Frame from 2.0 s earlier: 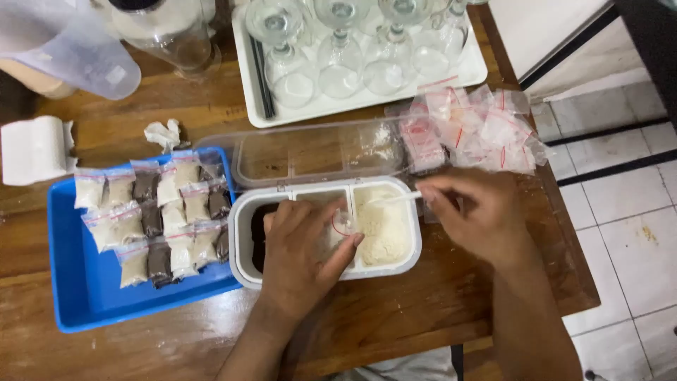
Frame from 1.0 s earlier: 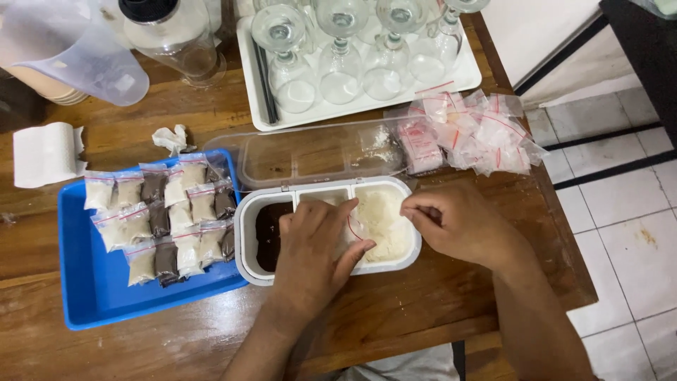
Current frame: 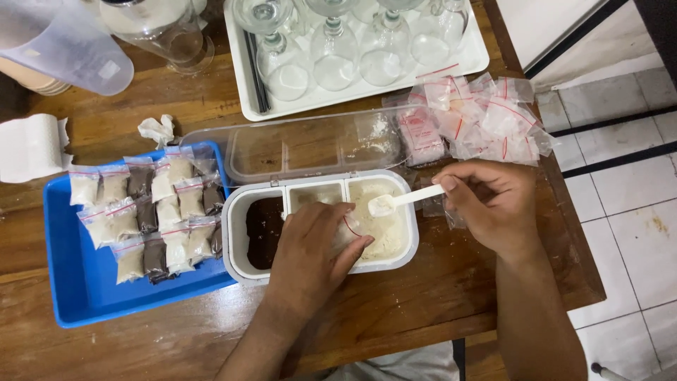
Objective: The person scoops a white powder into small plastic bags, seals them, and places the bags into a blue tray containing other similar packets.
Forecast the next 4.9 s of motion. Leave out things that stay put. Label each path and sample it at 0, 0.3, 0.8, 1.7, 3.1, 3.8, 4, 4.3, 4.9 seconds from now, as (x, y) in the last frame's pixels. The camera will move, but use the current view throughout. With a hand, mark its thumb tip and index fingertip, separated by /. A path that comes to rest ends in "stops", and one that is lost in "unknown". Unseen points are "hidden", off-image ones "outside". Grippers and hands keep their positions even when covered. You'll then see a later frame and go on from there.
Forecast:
white plastic spoon: (407, 198) (403, 204) (399, 209) (384, 225) (398, 200) (395, 220) (398, 218) (396, 218) (404, 210)
small zip bag with white powder: (347, 229) (351, 227) (356, 228) (358, 232) (327, 236) (339, 238) (341, 237) (342, 235) (346, 231)
left hand: (370, 240)/(350, 212) (372, 239)/(355, 208) (378, 238)/(358, 209) (382, 241)/(364, 214) (344, 246)/(347, 218) (366, 247)/(351, 218) stops
right hand: (442, 181)/(437, 177) (438, 185)/(431, 183) (432, 192)/(424, 190) (406, 220)/(404, 215) (421, 190)/(419, 187) (401, 212)/(397, 210) (409, 203)/(404, 200) (408, 208)/(404, 203) (425, 193)/(419, 189)

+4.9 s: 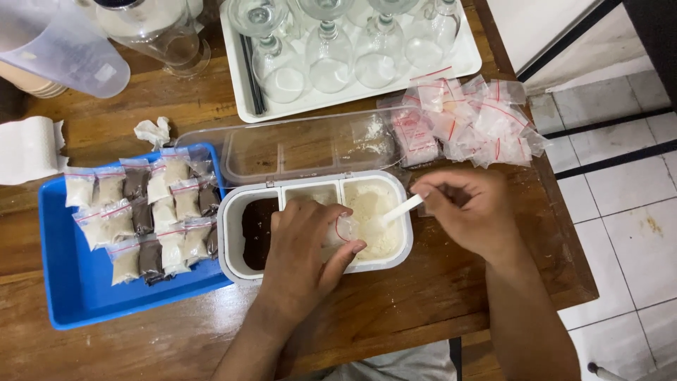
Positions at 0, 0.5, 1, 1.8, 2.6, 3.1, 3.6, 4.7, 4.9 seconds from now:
white plastic spoon: (398, 211) (395, 207) (374, 218) (398, 203) (385, 223) (388, 227) (386, 221) (397, 206) (399, 202)
right hand: (419, 193)/(413, 189) (435, 184)/(428, 184) (409, 208)/(397, 209) (447, 188)/(437, 191) (394, 211)/(394, 207) (409, 210)/(398, 214) (401, 207)/(394, 216) (424, 185)/(418, 191) (435, 178)/(429, 187)

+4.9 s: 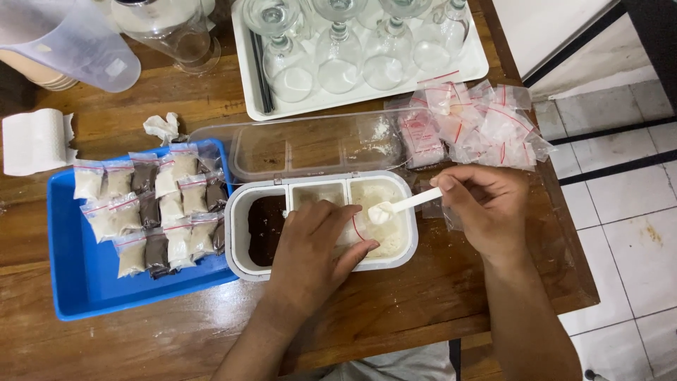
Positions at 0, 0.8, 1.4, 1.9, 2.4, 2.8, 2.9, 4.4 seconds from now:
white plastic spoon: (406, 202) (396, 214) (386, 221) (403, 210) (413, 215) (431, 196) (434, 189) (434, 172)
small zip bag with white powder: (351, 230) (360, 232) (358, 231) (350, 229) (356, 229) (381, 232) (381, 232) hidden
left hand: (371, 240)/(359, 210) (379, 239)/(365, 211) (378, 241)/(364, 210) (374, 240)/(358, 205) (368, 237)/(363, 214) (356, 229)/(351, 213) (368, 233)/(363, 216) (396, 237)/(389, 227)
right hand: (442, 179)/(436, 188) (421, 186)/(416, 194) (415, 212)/(405, 214) (447, 196)/(437, 196) (455, 202)/(449, 196) (478, 184)/(473, 180) (479, 179)/(476, 174) (480, 161)/(474, 161)

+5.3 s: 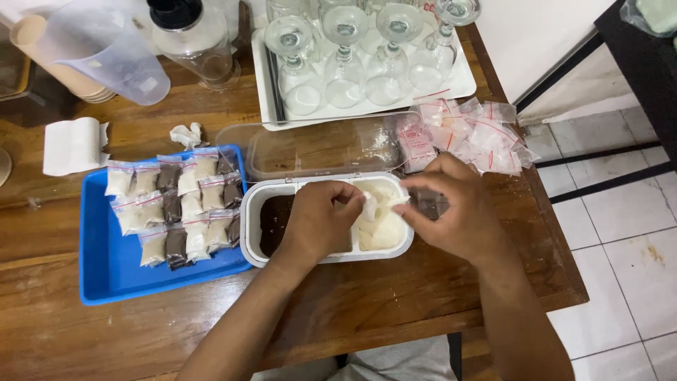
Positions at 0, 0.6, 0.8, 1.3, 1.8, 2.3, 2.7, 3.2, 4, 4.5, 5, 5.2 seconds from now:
left hand: (360, 198)/(362, 204) (361, 192)/(365, 195) (347, 196)/(353, 182) (358, 207)/(356, 200) (362, 202)/(360, 206) (360, 211)/(366, 210) (362, 220)/(370, 214) (370, 201)/(373, 199) (364, 182)/(363, 190) (366, 185)/(365, 192) (376, 183)/(374, 189) (368, 179)/(366, 186)
right hand: (401, 207)/(404, 188) (381, 209)/(382, 209) (385, 210)/(384, 212) (394, 189)/(385, 192) (396, 190)/(389, 195) (404, 211)/(402, 197) (396, 212)/(394, 204) (394, 202)/(393, 197) (418, 211)/(421, 185) (383, 211)/(381, 194) (371, 216)/(369, 196) (392, 212)/(385, 189)

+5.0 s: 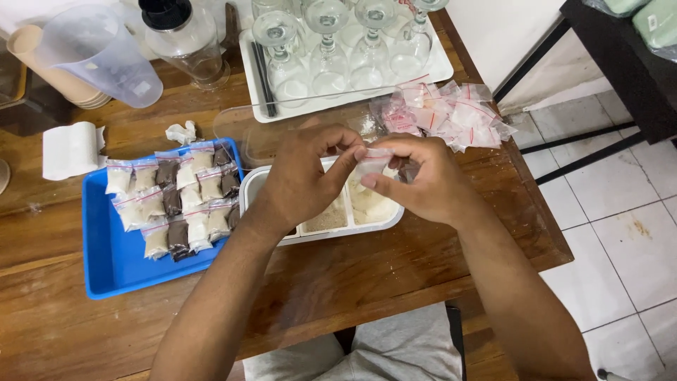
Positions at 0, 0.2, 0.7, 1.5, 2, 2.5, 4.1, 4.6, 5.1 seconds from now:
small zip bag with white powder: (371, 164) (368, 162) (351, 172) (273, 213) (112, 211) hidden (132, 210) stops
left hand: (365, 147)/(363, 153) (357, 143)/(356, 151) (351, 178)/(350, 163) (258, 202)/(260, 198) (104, 190)/(112, 198) (106, 182)/(56, 166) unknown
right hand: (362, 178)/(359, 162) (382, 174)/(374, 156) (368, 162)/(365, 166) (290, 207)/(296, 198) (375, 195)/(382, 167) (486, 156)/(382, 154) (266, 272)/(267, 202) (478, 115)/(483, 113) (473, 110)/(477, 105)

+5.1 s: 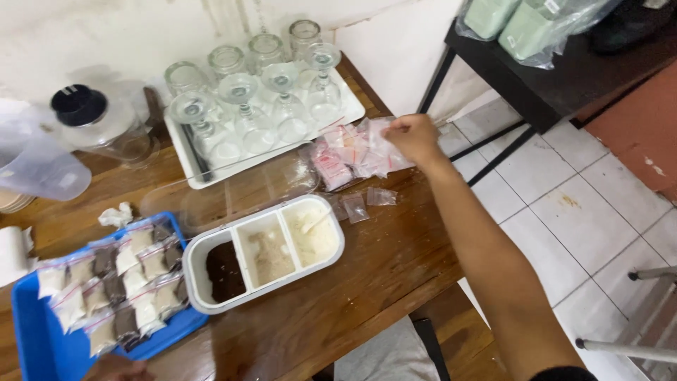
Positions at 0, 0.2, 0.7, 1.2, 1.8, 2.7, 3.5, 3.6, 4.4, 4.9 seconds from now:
white plastic spoon: (317, 220) (317, 220) (317, 220) (317, 220) (317, 220) (317, 220) (317, 220) (317, 220) (304, 228) (312, 238)
empty clear zip bag: (381, 133) (364, 143) (196, 296) (217, 277) (259, 254) (267, 258) (255, 262) (254, 265) (242, 250) (260, 241)
left hand: (168, 367)/(156, 380) (185, 328)/(189, 323) (231, 296)/(185, 259) (241, 276)/(220, 257) (272, 256)/(261, 235) (277, 257)/(262, 242) (275, 266)/(249, 247) (280, 266)/(251, 248) (263, 252)/(243, 237) (280, 239)/(256, 233)
right hand: (379, 139)/(382, 133) (361, 147)/(370, 148) (206, 292)/(206, 300) (247, 293)/(235, 266) (258, 260)/(258, 261) (274, 252)/(279, 258) (290, 232)/(289, 218) (306, 208)/(310, 186) (309, 215)/(311, 224) (320, 223)/(312, 230)

